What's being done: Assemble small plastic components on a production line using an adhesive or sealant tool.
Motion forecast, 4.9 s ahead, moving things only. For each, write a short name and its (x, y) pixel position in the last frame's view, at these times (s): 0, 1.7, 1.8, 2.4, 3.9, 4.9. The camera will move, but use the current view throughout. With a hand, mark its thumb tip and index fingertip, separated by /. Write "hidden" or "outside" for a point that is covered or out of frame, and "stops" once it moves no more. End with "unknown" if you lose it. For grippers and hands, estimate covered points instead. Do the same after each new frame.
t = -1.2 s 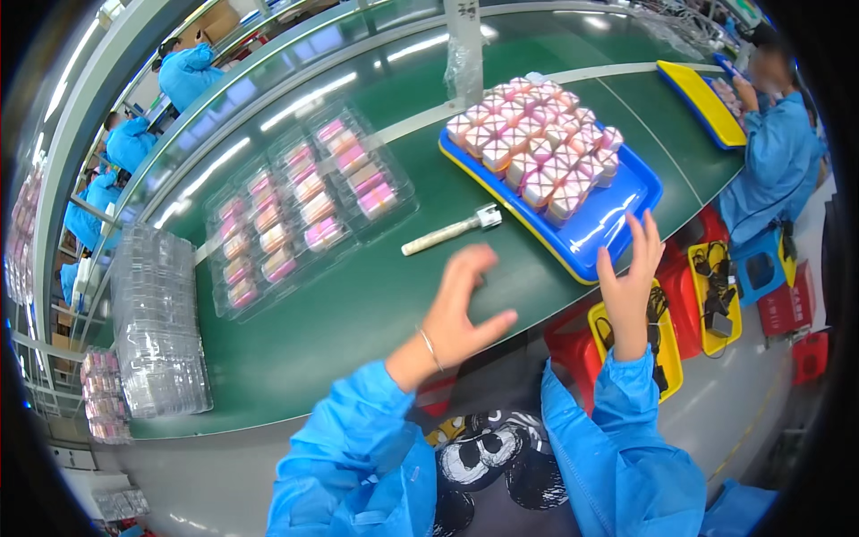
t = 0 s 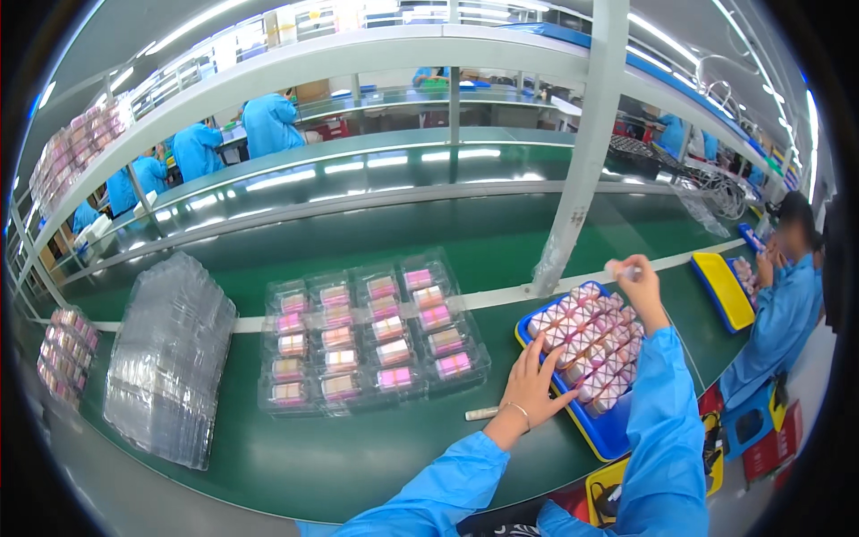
left hand: (574, 392)/(559, 347) (555, 375)/(555, 315) (555, 376)/(555, 316) (555, 382)/(575, 317) (563, 381)/(584, 330) (567, 381)/(582, 333)
right hand: (620, 274)/(626, 266) (569, 389)/(587, 354) (568, 390)/(586, 355) (574, 399)/(604, 355) (582, 404)/(591, 353) (582, 405)/(589, 353)

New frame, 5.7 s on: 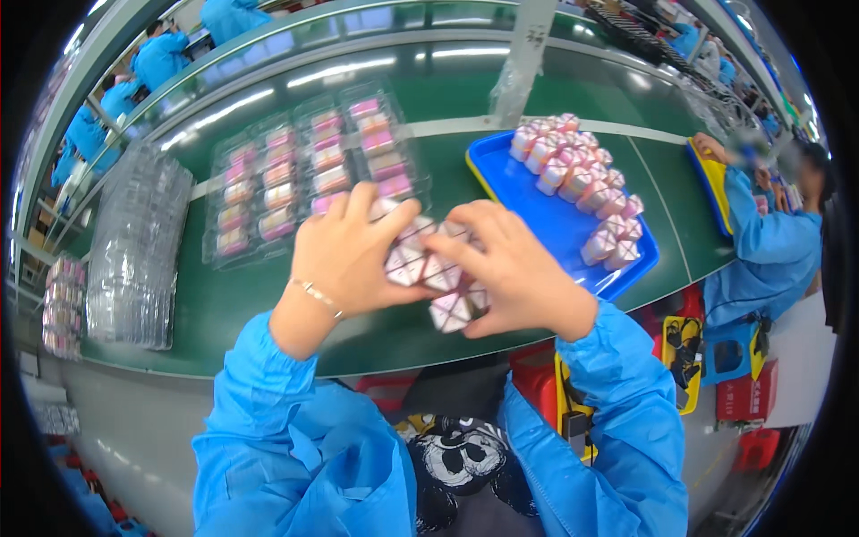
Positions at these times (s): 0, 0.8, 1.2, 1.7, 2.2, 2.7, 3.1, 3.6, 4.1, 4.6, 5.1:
white-handled metal press tool: (465, 237) (465, 237) (465, 237) (465, 237) (459, 235) (506, 223) (515, 225) (511, 231) (511, 232) (513, 233) (477, 252)
bunch of pink-and-white plastic bundles: (427, 260) (304, 281) (291, 280) stops
pink-and-white banded plastic bundle: (478, 295) (366, 295) (372, 297) (405, 293) (427, 302) (428, 292) (455, 296) (450, 288) (453, 290) (448, 289) (437, 290)
pink-and-white banded plastic bundle: (450, 311) (331, 314) stops
left hand: (415, 284)/(409, 211) (310, 302)/(266, 249) (338, 357)/(311, 339) (421, 349)/(367, 296) (446, 306)/(432, 281) (463, 297)/(442, 269) (476, 304)/(462, 281) (473, 299)/(453, 279) (477, 292)/(466, 278) (473, 292)/(452, 269) (475, 303)/(445, 246)
right hand: (472, 310)/(431, 241) (354, 319)/(322, 261) (371, 323)/(363, 273) (405, 312)/(401, 274) (444, 248)/(431, 226) (488, 216)/(488, 201) (505, 208)/(503, 201) (499, 215)/(499, 208) (495, 217)/(494, 212) (499, 217)/(498, 211) (453, 223)/(452, 210)

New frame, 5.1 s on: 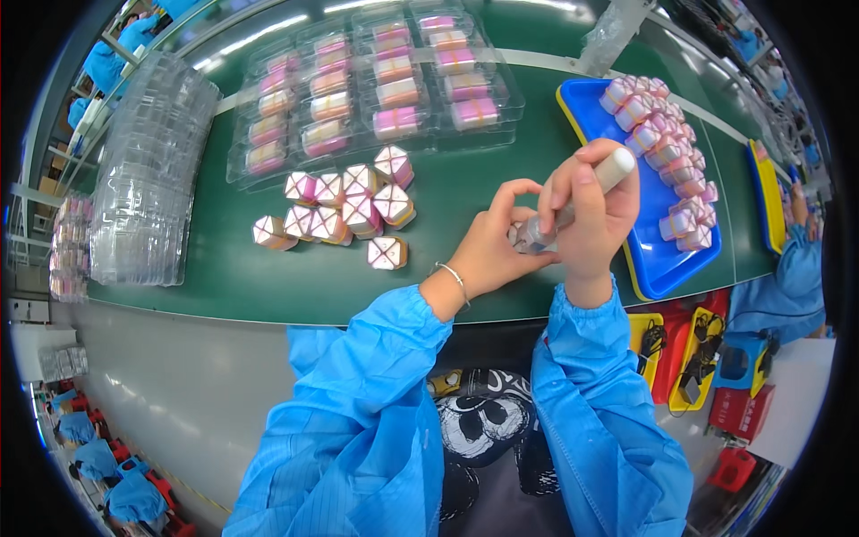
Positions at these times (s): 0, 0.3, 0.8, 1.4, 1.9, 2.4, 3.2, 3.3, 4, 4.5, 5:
white-handled metal press tool: (574, 203) (558, 206) (563, 219) (560, 221) (561, 223) (659, 212) (566, 255) (563, 257) (615, 246) (632, 250) (631, 257)
pink-and-white banded plastic bundle: (517, 236) (518, 240) (520, 239) (519, 242) (518, 243) (521, 237) (520, 269) (517, 274) (576, 209) (596, 226) (586, 247)
pink-and-white banded plastic bundle: (387, 252) (387, 252) (387, 252) (387, 252) (387, 252) (387, 252) (387, 252) (387, 252) (395, 257) (483, 256) (506, 249)
left hand: (556, 258)/(534, 188) (549, 253)/(538, 210) (552, 254)/(545, 215) (548, 256)/(541, 218) (545, 258)/(539, 231) (553, 264)/(532, 189) (507, 206)/(503, 186) (512, 211)/(499, 187) (416, 271)/(390, 232) (507, 274)/(493, 233) (530, 264)/(512, 230)
right hand: (581, 167)/(581, 151) (544, 181)/(548, 163) (552, 188)/(562, 225) (542, 179)/(557, 223) (545, 181)/(564, 224) (663, 158)/(648, 181) (518, 251)/(512, 237) (519, 263)/(510, 239) (586, 231)/(590, 217) (603, 251)/(630, 244) (603, 270)/(630, 268)

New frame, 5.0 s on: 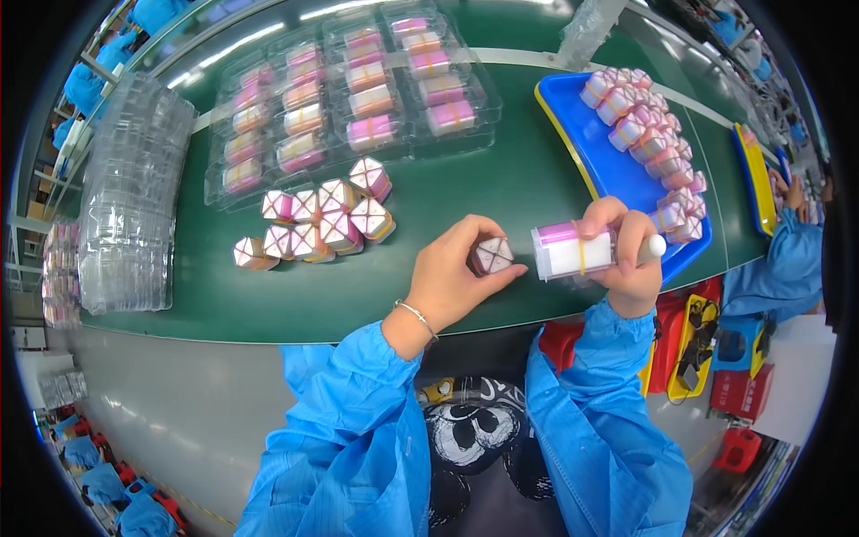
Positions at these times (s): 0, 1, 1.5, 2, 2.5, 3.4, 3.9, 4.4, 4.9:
white-handled metal press tool: (620, 260) (571, 203) (547, 236) (528, 245) (530, 239) (547, 256) (616, 258) (649, 262) (532, 241)
pink-and-white banded plastic bundle: (573, 251) (542, 180) stops
pink-and-white banded plastic bundle: (491, 255) (492, 257) (489, 260) (490, 262) (484, 265) (487, 272) (571, 225) (547, 245) (547, 245)
pink-and-white banded plastic bundle: (372, 220) (372, 220) (372, 220) (372, 220) (372, 220) (372, 220) (375, 215) (462, 251) (486, 262)
left hand: (516, 269)/(496, 235) (513, 273)/(492, 241) (519, 275)/(508, 244) (521, 276)/(506, 247) (514, 275)/(507, 248) (456, 244)/(475, 199) (380, 234)/(362, 199) (462, 272)/(459, 224) (498, 280)/(491, 235)
right hand: (592, 274)/(619, 271) (550, 181)/(549, 176) (560, 188)/(533, 198) (501, 215)/(509, 238) (502, 204)/(522, 231) (492, 248)/(498, 251) (589, 248)/(574, 221) (638, 221)/(627, 185) (520, 198)/(498, 181)

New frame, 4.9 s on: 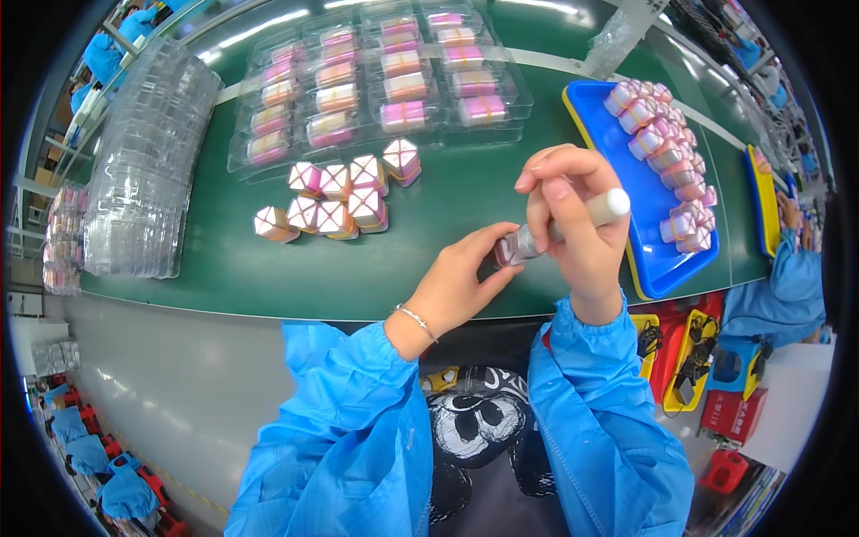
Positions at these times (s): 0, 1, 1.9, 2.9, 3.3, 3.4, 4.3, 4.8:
white-handled metal press tool: (564, 226) (549, 234) (553, 233) (609, 245) (604, 237) (609, 240) (521, 227) (519, 230)
pink-and-white banded plastic bundle: (507, 251) (505, 253) (500, 269) (565, 216) (551, 198) stops
pink-and-white banded plastic bundle: (401, 161) (401, 161) (401, 161) (455, 198) (493, 244) (494, 246) (483, 253) (482, 255)
left hand: (516, 270)/(513, 225) (511, 274)/(515, 230) (500, 254)/(476, 189) (460, 210)/(463, 171) (499, 263)/(499, 222) (498, 266)/(498, 225) (501, 269)/(495, 239) (501, 270)/(496, 238)
right hand: (555, 185)/(535, 167) (525, 213)/(512, 219) (513, 213)/(518, 216) (576, 232)/(570, 205) (580, 202)/(570, 180) (595, 190)/(577, 173) (485, 196)/(464, 197) (480, 198)/(465, 198)

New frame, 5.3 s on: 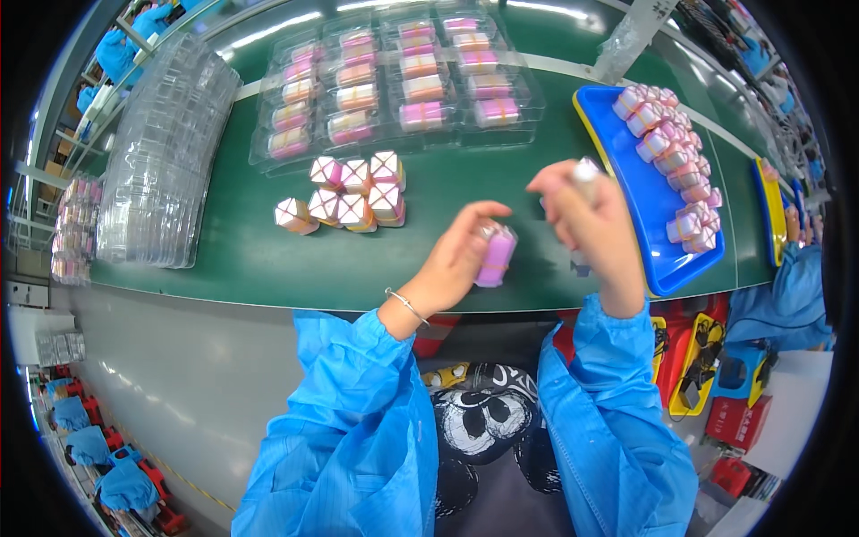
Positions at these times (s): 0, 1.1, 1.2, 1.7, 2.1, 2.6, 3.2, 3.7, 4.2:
white-handled metal press tool: (582, 215) (584, 217) (605, 223) (565, 221) (538, 225) (540, 230) (532, 223) (540, 225) (595, 218)
pink-and-white banded plastic bundle: (494, 255) (537, 194) stops
pink-and-white banded plastic bundle: (295, 216) (293, 229) (327, 262) (505, 247) (504, 250) (502, 250) (503, 252) (502, 251) (510, 244)
left hand: (477, 236)/(502, 211) (313, 235)/(284, 219) (353, 265)/(322, 241) (512, 265)/(503, 233) (513, 268)/(506, 235) (511, 270)/(503, 231) (512, 271)/(505, 235) (512, 271)/(507, 235) (512, 266)/(506, 225)
right hand: (545, 182)/(538, 190) (569, 200)/(553, 164) (586, 187)/(574, 159) (550, 181)/(535, 166) (509, 195)/(489, 182) (516, 208)/(493, 200) (508, 199)/(485, 194) (518, 202)/(501, 203) (609, 192)/(598, 182)

